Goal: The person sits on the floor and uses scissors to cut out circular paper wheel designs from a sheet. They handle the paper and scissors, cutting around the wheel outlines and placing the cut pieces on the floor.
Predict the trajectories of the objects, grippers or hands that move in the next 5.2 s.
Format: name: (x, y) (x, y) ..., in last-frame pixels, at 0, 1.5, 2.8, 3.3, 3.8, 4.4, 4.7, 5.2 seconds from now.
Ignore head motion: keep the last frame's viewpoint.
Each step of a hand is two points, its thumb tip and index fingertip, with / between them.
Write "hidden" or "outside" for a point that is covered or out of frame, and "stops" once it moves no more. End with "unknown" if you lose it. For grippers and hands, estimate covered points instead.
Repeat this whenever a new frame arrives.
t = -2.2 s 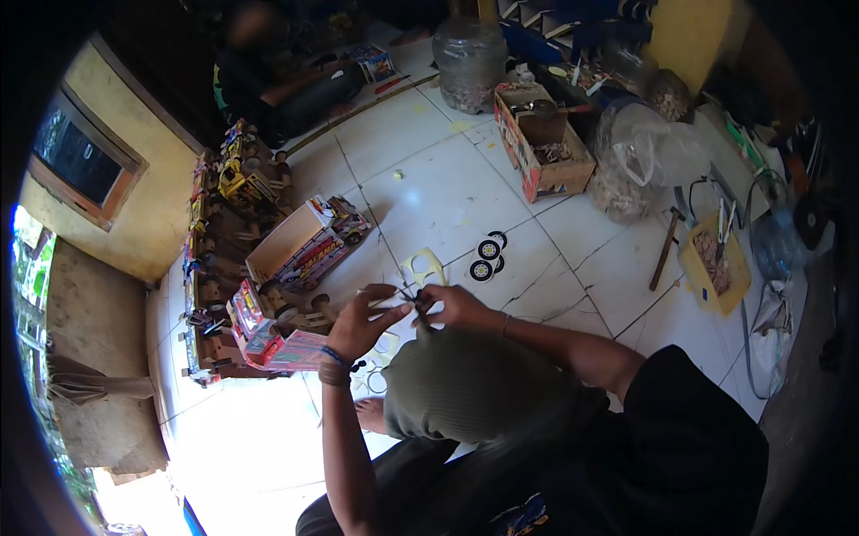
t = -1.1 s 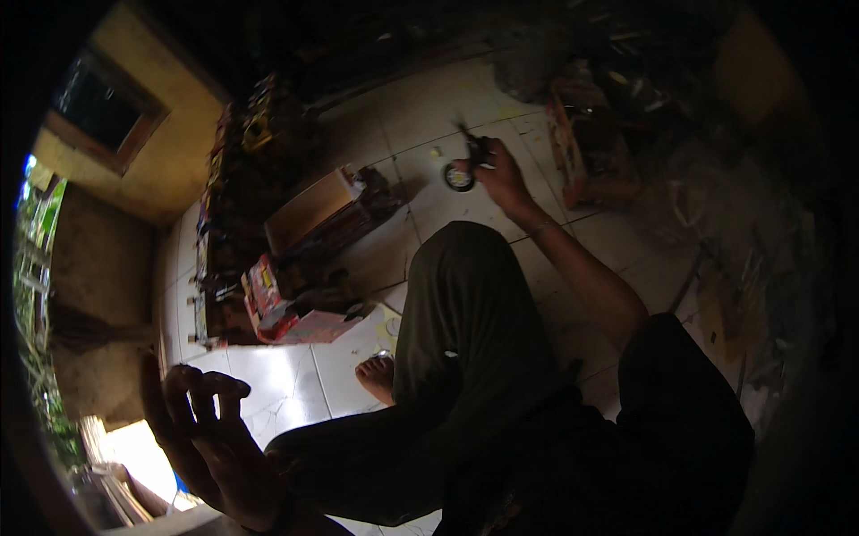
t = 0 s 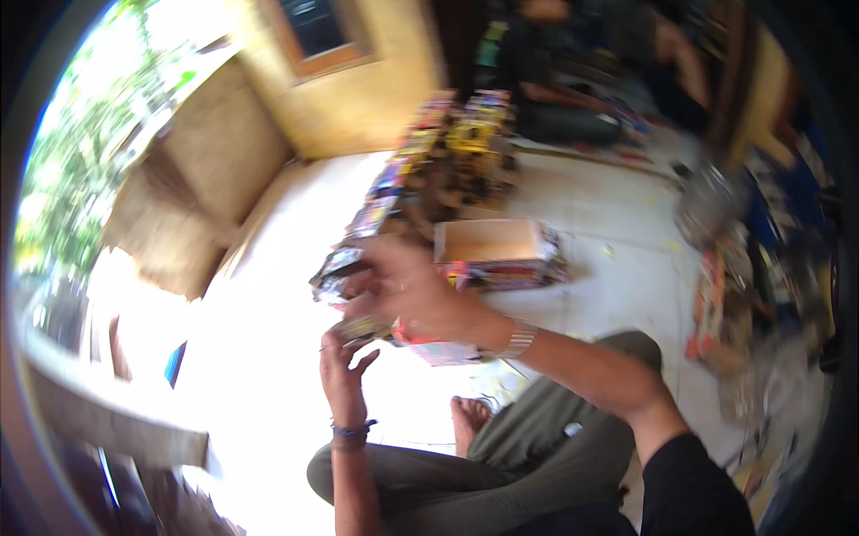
black-handled scissors: (349, 272) (468, 338) (454, 382) (454, 382) (456, 383) (457, 384) (458, 382) (466, 383)
black paper wheel cutout: (365, 328) (388, 353) (400, 358) (399, 360) (401, 363) (403, 365) (405, 366) (406, 372)
left hand: (330, 343)/(345, 328) (393, 359)/(348, 332) (410, 364)/(377, 348) (407, 367)/(367, 345) (409, 368)/(364, 343) (411, 370)/(364, 343) (412, 375)/(366, 342) (413, 379)/(370, 342)
right hand: (356, 311)/(357, 274) (446, 384)/(438, 356) (443, 433)/(447, 391) (442, 430)/(452, 395) (443, 432)/(452, 398) (442, 431)/(452, 397) (445, 430)/(453, 397) (454, 420)/(454, 392)

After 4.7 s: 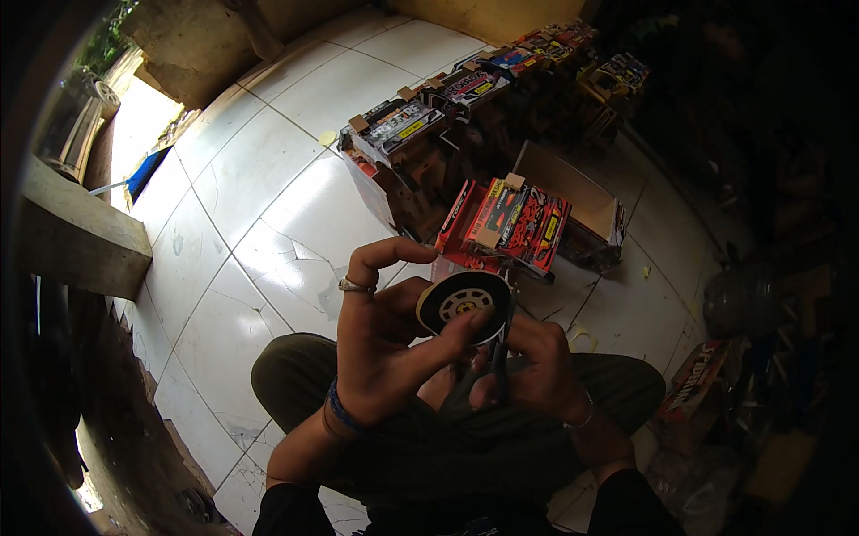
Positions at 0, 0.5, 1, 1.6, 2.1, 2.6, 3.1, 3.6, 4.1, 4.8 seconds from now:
black-handled scissors: (501, 347) (507, 352) (526, 375) (533, 388) (535, 395) (530, 396) (528, 404) (529, 397) (523, 371) (525, 376)
black paper wheel cutout: (466, 308) (468, 319) (491, 347) (495, 366) (493, 376) (486, 384) (481, 390) (485, 380) (509, 324) (508, 338)
left hand: (471, 325)/(422, 246) (472, 334)/(428, 250) (495, 361)/(472, 276) (495, 385)/(483, 300) (491, 396)/(488, 315) (485, 401)/(488, 323) (476, 406)/(482, 334) (480, 396)/(482, 322) (505, 343)/(510, 333) (502, 356)/(503, 335)
right hand: (459, 399)/(486, 362) (471, 389)/(487, 355) (481, 423)/(508, 386) (488, 435)/(519, 401) (495, 438)/(523, 406) (499, 442)/(526, 410) (499, 453)/(525, 416) (498, 448)/(523, 416) (469, 405)/(495, 378) (477, 423)/(504, 387)

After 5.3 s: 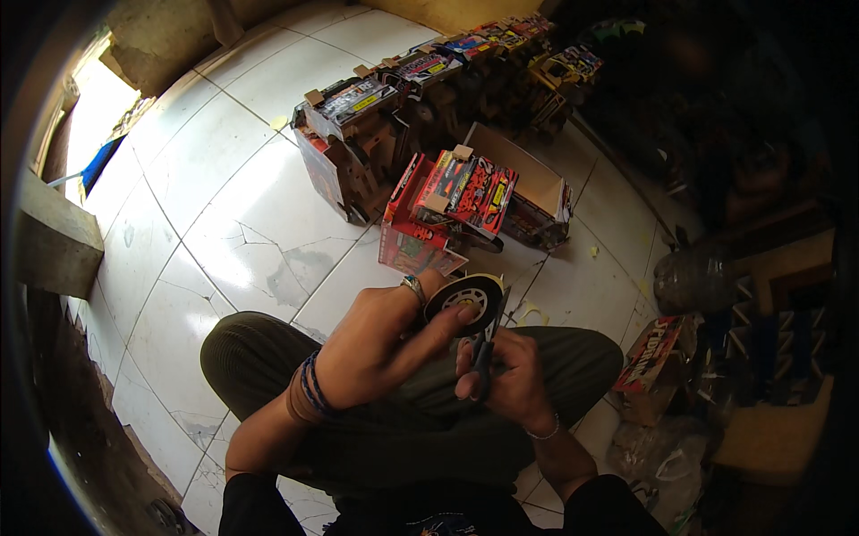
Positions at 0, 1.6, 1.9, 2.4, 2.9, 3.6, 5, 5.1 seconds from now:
black-handled scissors: (487, 344) (488, 364) (489, 368) (487, 371) (485, 375) (488, 365) (476, 347) (475, 347)
black paper wheel cutout: (464, 304) (453, 334) (451, 339) (450, 344) (447, 352) (454, 339) (462, 299) (462, 300)
left hand: (461, 320)/(463, 283) (454, 346)/(446, 342) (455, 354)/(439, 351) (452, 359)/(438, 353) (441, 368)/(443, 351) (446, 344)/(428, 344) (462, 317)/(459, 298) (462, 318)/(459, 299)
right hand: (441, 388)/(468, 360) (453, 411)/(482, 375) (457, 417)/(486, 381) (460, 423)/(486, 386) (462, 428)/(484, 392) (458, 413)/(482, 382) (434, 376)/(457, 355) (434, 377)/(459, 357)

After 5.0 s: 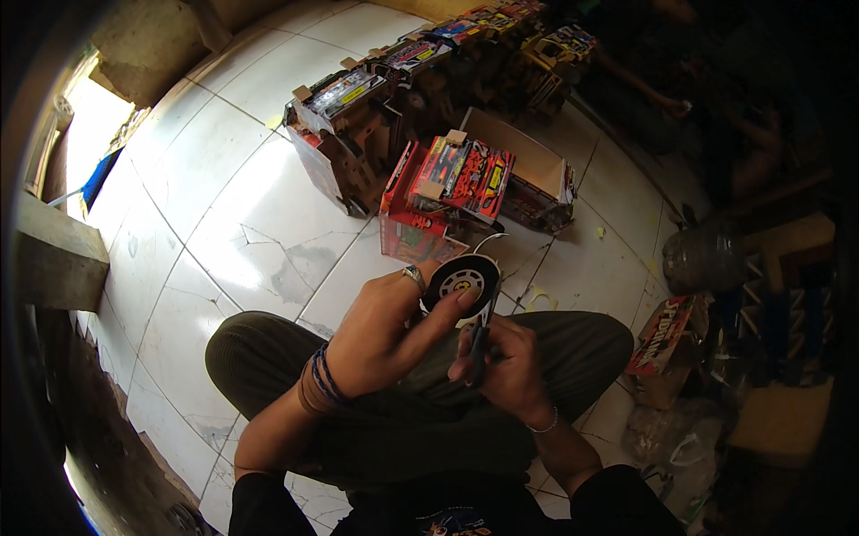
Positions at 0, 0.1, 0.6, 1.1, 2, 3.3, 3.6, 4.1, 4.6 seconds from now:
black paper wheel cutout: (462, 287) (462, 288) (465, 296) (465, 301) (459, 311) (479, 279) (479, 284) (477, 288) (475, 291)
left hand: (462, 305)/(458, 286) (461, 306)/(458, 287) (463, 314)/(461, 298) (464, 317)/(462, 306) (456, 330)/(451, 315) (473, 295)/(475, 301) (469, 299)/(462, 303) (466, 301)/(458, 305) (465, 304)/(453, 309)
right hand: (439, 367)/(462, 344) (439, 368)/(464, 346) (442, 374)/(472, 353) (451, 366)/(480, 354) (453, 373)/(478, 356) (445, 363)/(468, 339) (447, 373)/(473, 344) (451, 368)/(476, 348) (455, 365)/(476, 352)

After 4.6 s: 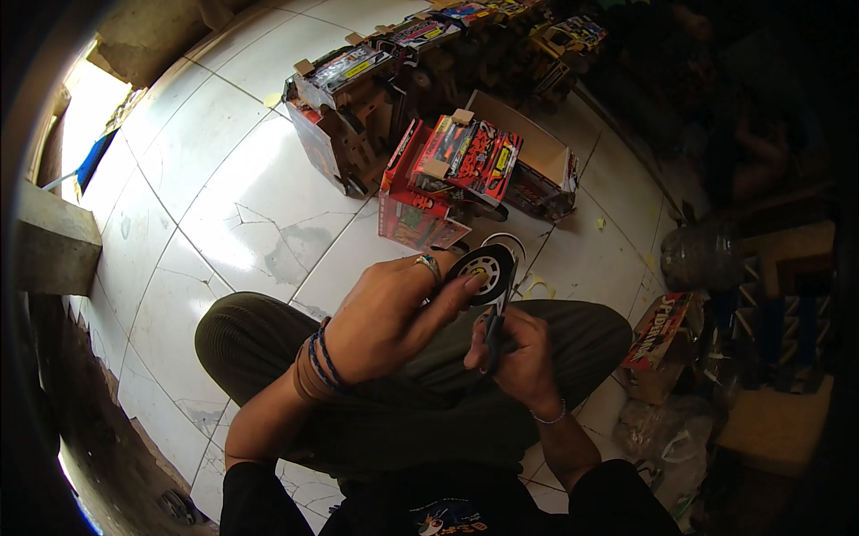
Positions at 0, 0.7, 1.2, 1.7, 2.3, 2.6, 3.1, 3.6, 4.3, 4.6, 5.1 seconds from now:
black-handled scissors: (497, 320) (499, 327) (498, 331) (497, 335) (497, 341) (496, 342) (494, 349) (495, 352) (548, 289) (553, 287) (542, 285)
black paper wheel cutout: (479, 275) (475, 288) (472, 296) (468, 304) (467, 317) (464, 322) (460, 330) (456, 333) (468, 307) (465, 288) (461, 284)
left hand: (468, 288)/(455, 293) (466, 298)/(450, 300) (461, 308)/(442, 310) (461, 316)/(439, 318) (459, 330)/(430, 327) (455, 334)/(434, 324) (451, 341)/(432, 334) (445, 347)/(415, 340) (459, 298)/(436, 305) (455, 271)/(436, 283) (468, 273)/(460, 274)
right hand: (454, 351)/(475, 338) (459, 367)/(489, 346) (474, 352)/(488, 346) (468, 368)/(491, 351) (470, 382)/(495, 356) (472, 386)/(494, 357) (473, 397)/(498, 364) (478, 391)/(501, 362) (495, 302)/(513, 275) (505, 286)/(522, 270) (481, 302)/(502, 277)

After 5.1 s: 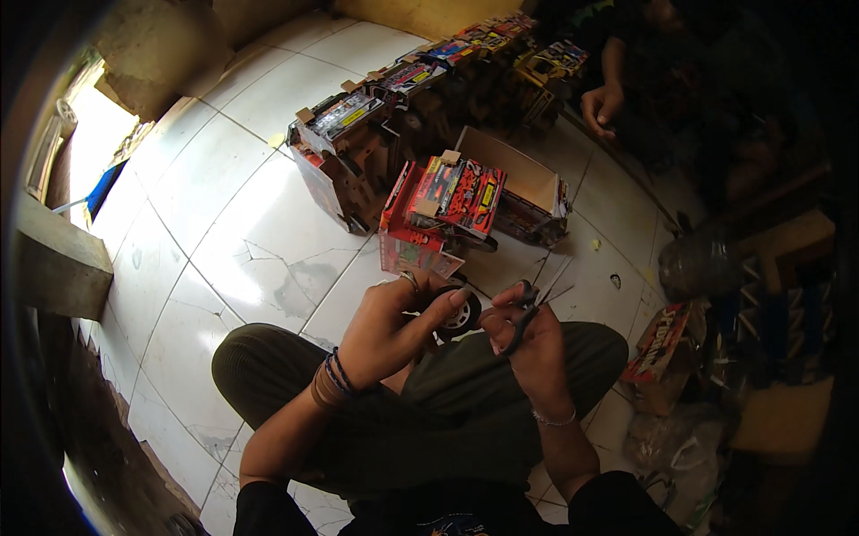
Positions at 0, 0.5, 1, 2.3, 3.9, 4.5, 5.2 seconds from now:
black-handled scissors: (532, 308) (479, 337) (480, 337) (488, 340) (571, 189) (579, 384) (534, 353)
black paper wheel cutout: (455, 311) (450, 302) (452, 302) (455, 311) (566, 160) hidden hidden
left hand: (460, 301)/(454, 302) (459, 305)/(456, 281) (458, 306)/(456, 283) (464, 317)/(461, 280) (460, 352)/(458, 333) (412, 365)/(418, 347) (335, 331)/(336, 321)
right hand: (475, 327)/(494, 304) (442, 373)/(463, 351) (444, 364)/(464, 351) (455, 374)/(475, 365) (567, 169)/(563, 175) (573, 375)/(573, 385) (517, 352)/(541, 357)

